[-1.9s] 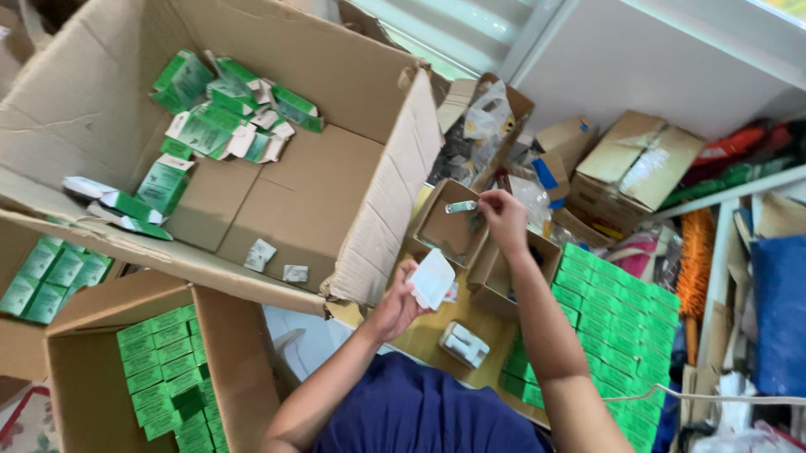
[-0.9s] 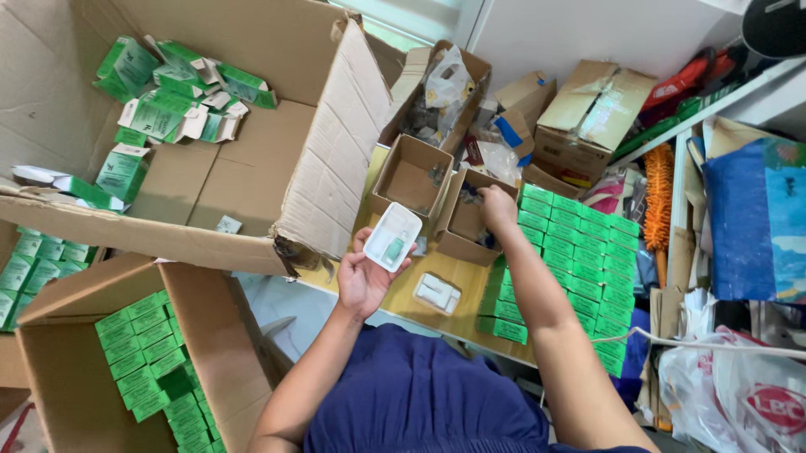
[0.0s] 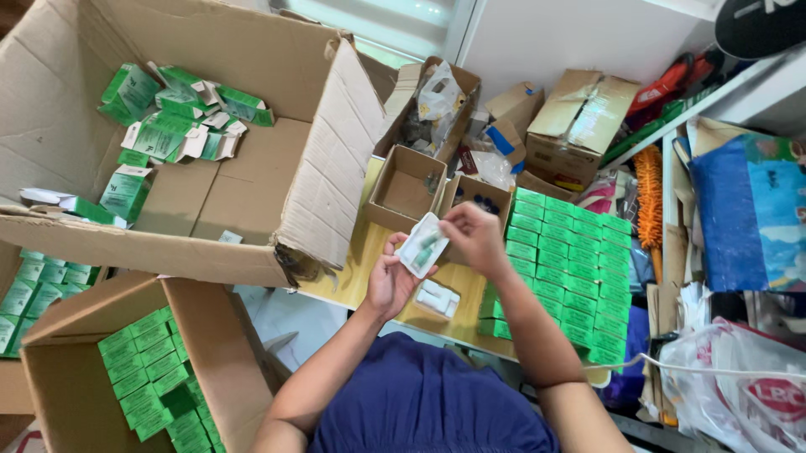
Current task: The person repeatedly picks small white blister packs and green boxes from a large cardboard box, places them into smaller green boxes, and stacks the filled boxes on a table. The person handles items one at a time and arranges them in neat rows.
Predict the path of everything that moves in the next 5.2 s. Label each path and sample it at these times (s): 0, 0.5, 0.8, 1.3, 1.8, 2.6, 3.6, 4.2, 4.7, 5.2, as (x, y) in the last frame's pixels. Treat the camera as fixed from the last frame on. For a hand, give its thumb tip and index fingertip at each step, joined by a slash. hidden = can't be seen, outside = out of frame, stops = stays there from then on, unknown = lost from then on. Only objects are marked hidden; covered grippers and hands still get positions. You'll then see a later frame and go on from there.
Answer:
white plastic tray: (423, 245) (387, 276) (367, 263) (378, 225) (387, 250) (415, 172) (399, 178) (405, 176) (447, 260) (457, 302)
glass ampoule with green label: (424, 254) (389, 287) (368, 275) (378, 235) (373, 253) (404, 175) (387, 179) (392, 180) hidden hidden
small vial with blue cap: (431, 234) (377, 271) (357, 259) (368, 220) (384, 241) (408, 166) (393, 171) (400, 168) hidden hidden
folded paper leaflet: hidden hidden hidden hidden (389, 253) (416, 174) (399, 179) (406, 180) (443, 266) (459, 301)
green medicine carton: (160, 136) (160, 136) (160, 136) (160, 136) (160, 136) (160, 136) (229, 124) (245, 76) (402, 262) (414, 320)
left hand: (398, 254)/(406, 238) (374, 281)/(368, 269) (352, 268)/(348, 258) (364, 228)/(362, 220) (387, 251)/(380, 242) (236, 159)/(229, 160) (222, 127)/(225, 120) (251, 71)/(264, 56) (393, 242)/(416, 226) (396, 289)/(390, 256)
right hand: (441, 225)/(445, 221) (433, 247)/(433, 236) (404, 252)/(410, 252) (399, 253)/(396, 241) (394, 248)/(396, 230) (421, 170)/(423, 159) (404, 174)/(407, 167) (411, 172)/(412, 160) (442, 262)/(442, 218) (447, 314)/(438, 270)

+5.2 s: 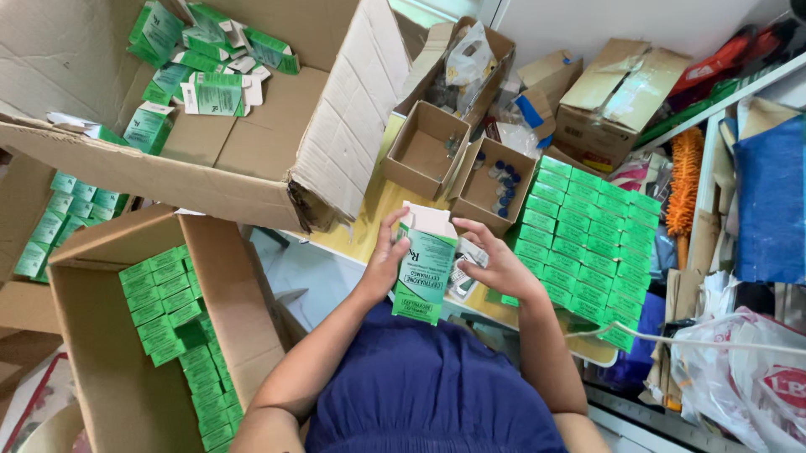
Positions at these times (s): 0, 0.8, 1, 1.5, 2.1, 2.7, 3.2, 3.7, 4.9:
white plastic tray: (470, 258) (456, 246) (456, 250) (456, 250) (457, 251) (457, 230) (462, 239) (450, 222) (453, 229)
glass ampoule with green label: hidden hidden hidden hidden hidden hidden (446, 249) (433, 221) hidden
folded paper leaflet: (471, 257) hidden hidden hidden hidden hidden (463, 236) (451, 220) (447, 233)
green medicine carton: (424, 266) (411, 261) (411, 262) (413, 261) (411, 267) (423, 223) (416, 236) (415, 256) (424, 240)
left hand: (409, 240)/(406, 206) (414, 252)/(411, 222) (414, 257)/(403, 216) (418, 261)/(412, 214) (415, 240)/(412, 221) (416, 194)/(429, 198) (396, 208)/(416, 235) (416, 235)/(422, 221) (423, 266)/(447, 254)
right hand: (458, 268)/(454, 225) (448, 254)/(432, 226) (450, 254)/(430, 231) (452, 249)/(436, 230) (451, 258)/(437, 226) (439, 243)/(442, 191) (463, 228)/(455, 202) (456, 214)/(464, 193) (450, 228)/(460, 205)

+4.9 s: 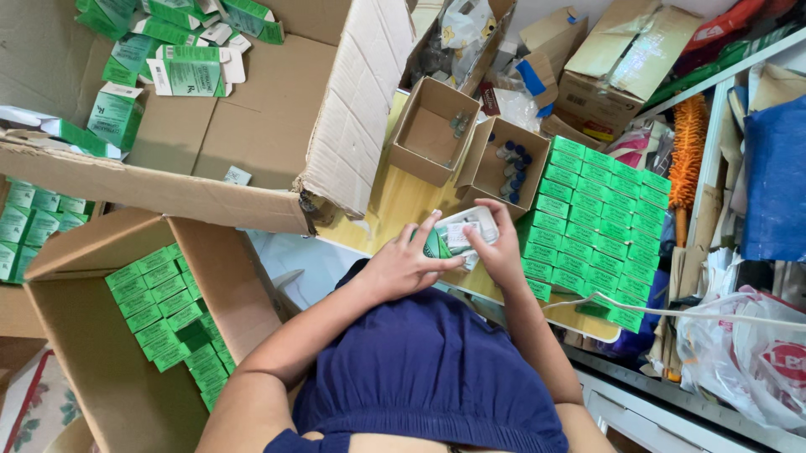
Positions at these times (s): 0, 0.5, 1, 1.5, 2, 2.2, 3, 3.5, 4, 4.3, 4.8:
green medicine carton: (440, 248) (452, 239) (463, 246) (450, 264) (479, 275) (551, 322) (558, 300) stops
banded stack of white trays: (465, 270) (465, 270) (465, 270) (465, 270) (465, 270) (465, 270) (465, 270) (443, 242) (458, 206) (464, 200) (453, 221)
left hand: (437, 271)/(464, 260) (459, 267)/(462, 217) (479, 255)/(461, 212) (471, 280)/(454, 228) (485, 297)/(482, 241) (534, 351)/(558, 307) (491, 324)/(488, 309) (429, 254)/(420, 248) (447, 205)/(450, 204) (452, 192)/(453, 186) (434, 222)/(439, 226)
right hand: (465, 229)/(475, 203) (491, 233)/(465, 223) (494, 229)/(495, 213) (464, 265)/(468, 258) (478, 296)/(486, 265) (559, 343)/(579, 310) (561, 327)/(579, 320) (434, 250)/(453, 212) (451, 201)/(468, 177) (453, 195)/(478, 177) (433, 228)/(462, 205)

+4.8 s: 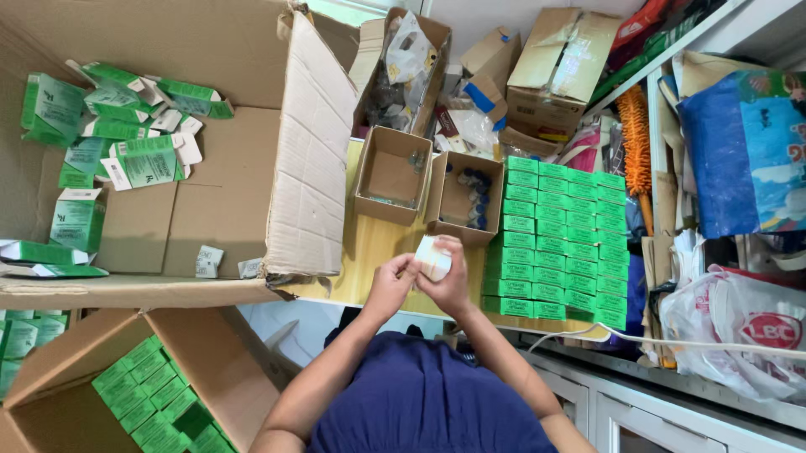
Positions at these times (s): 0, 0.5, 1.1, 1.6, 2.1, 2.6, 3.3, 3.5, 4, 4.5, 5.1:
banded stack of white trays: (433, 258) (422, 272) stops
white plastic tray: hidden (401, 251) (383, 260) (382, 247) (370, 219) (399, 216) (371, 250) (372, 263) (377, 262) (386, 231) (364, 254)
glass ampoule with green label: hidden hidden hidden hidden (399, 170) (394, 228) (365, 259) (364, 271) (374, 256) (383, 242) (363, 265)
left hand: (416, 261)/(422, 262) (369, 236)/(379, 236) (352, 243)/(379, 230) (354, 254)/(359, 226) (354, 236)/(342, 211) (390, 232)/(373, 207) (367, 267)/(349, 240) (367, 276)/(350, 248) (370, 267)/(357, 239) (376, 242)/(368, 220) (356, 263)/(349, 245)
right hand: (415, 268)/(439, 241) (412, 281)/(422, 253) (415, 193)/(416, 194) (413, 182)/(413, 180) (418, 168)/(421, 162) (421, 223)/(417, 212) (407, 175)/(404, 175) (400, 174)/(403, 177) (409, 184)/(406, 178) (433, 194)/(432, 186) (406, 194)/(402, 192)

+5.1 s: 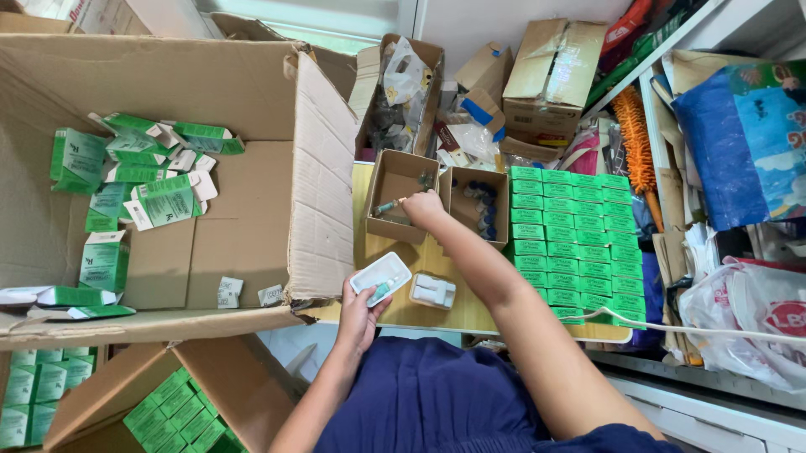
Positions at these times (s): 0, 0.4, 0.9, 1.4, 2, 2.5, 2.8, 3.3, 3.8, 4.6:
white plastic tray: (380, 278) (386, 281) (403, 265) (394, 259) (371, 310) (384, 327) (412, 292) (424, 262) (391, 292) (380, 286)
glass ampoule with green label: (380, 289) (388, 291) (403, 277) (400, 266) (374, 325) (388, 344) (408, 311) (417, 273) (383, 295) (375, 292)
small vial with blue cap: hidden hidden (470, 197) (386, 257) (362, 312) (375, 330) (401, 294) (416, 259) (384, 285) (377, 280)
folded paper leaflet: (229, 292) (229, 292) (229, 292) (229, 292) (229, 292) (229, 292) (229, 292) (229, 292) (229, 292) (237, 309)
folded paper leaflet: (270, 296) (270, 296) (270, 296) (270, 296) (270, 296) (270, 296) (270, 296) (270, 296) (270, 296) (241, 315)
left hand: (373, 288)/(365, 270) (377, 289)/(368, 272) (390, 269)/(386, 255) (364, 253)/(382, 240) (351, 299)/(351, 296) (363, 320)/(365, 322) (378, 299)/(361, 276) (230, 197)/(206, 193) (281, 289)/(273, 271) (244, 311)/(256, 294)
right hand: (415, 214)/(411, 212) (484, 197)/(486, 196) (480, 190)/(483, 185) (389, 238)/(409, 239) (373, 314)/(364, 303) (384, 319)/(374, 305) (412, 281)/(409, 267) (427, 255)/(430, 245) (395, 289)/(402, 280) (398, 276)/(401, 263)

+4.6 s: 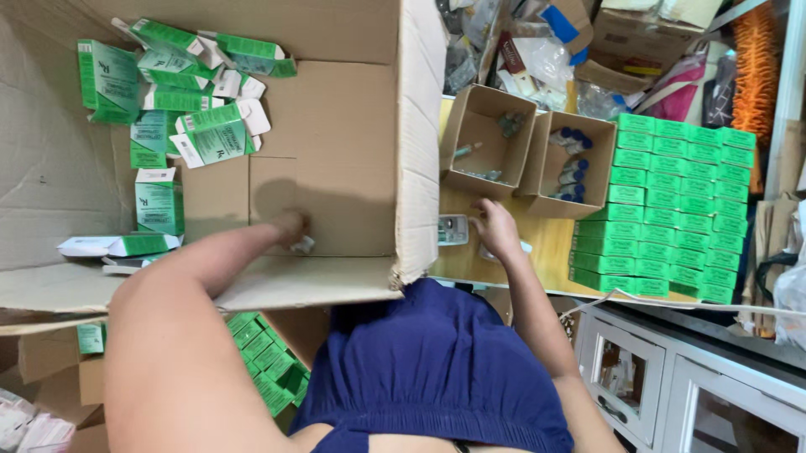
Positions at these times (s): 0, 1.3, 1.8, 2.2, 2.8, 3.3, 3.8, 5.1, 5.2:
white plastic tray: (451, 229) (468, 220) (499, 246) (502, 236) (518, 164) (502, 147) (521, 178) (494, 294) (494, 294)
glass ampoule with green label: (445, 235) hidden hidden (488, 238) (501, 159) (485, 140) (504, 184) (486, 298) (486, 298)
folded paper leaflet: (300, 239) (486, 197) stops
folded paper leaflet: (304, 245) (504, 213) (504, 213) (504, 213) (504, 213) (504, 213) (504, 213) hidden hidden
folded paper leaflet: hidden (563, 241) (512, 248) (507, 245) (518, 166) (501, 151) (524, 185) (497, 290) (497, 290)
green medicine carton: (159, 203) (159, 203) (159, 203) (159, 203) (159, 203) (132, 143) (359, 258) (539, 396) (542, 404)
left hand: (303, 240)/(314, 222) (469, 228)/(469, 198) (506, 271)/(482, 236) (505, 286)/(476, 231) (171, 154)/(132, 159) (153, 131)/(91, 107) (314, 157)/(260, 79) (512, 358)/(482, 328) (516, 359)/(481, 325)
right hand: (472, 221)/(476, 206) (560, 236)/(565, 225) (496, 248)/(508, 234) (506, 239)/(498, 216) (527, 165)/(529, 149) (511, 147)/(512, 128) (532, 178)/(529, 138) (514, 313)/(500, 302) (521, 325)/(507, 318)

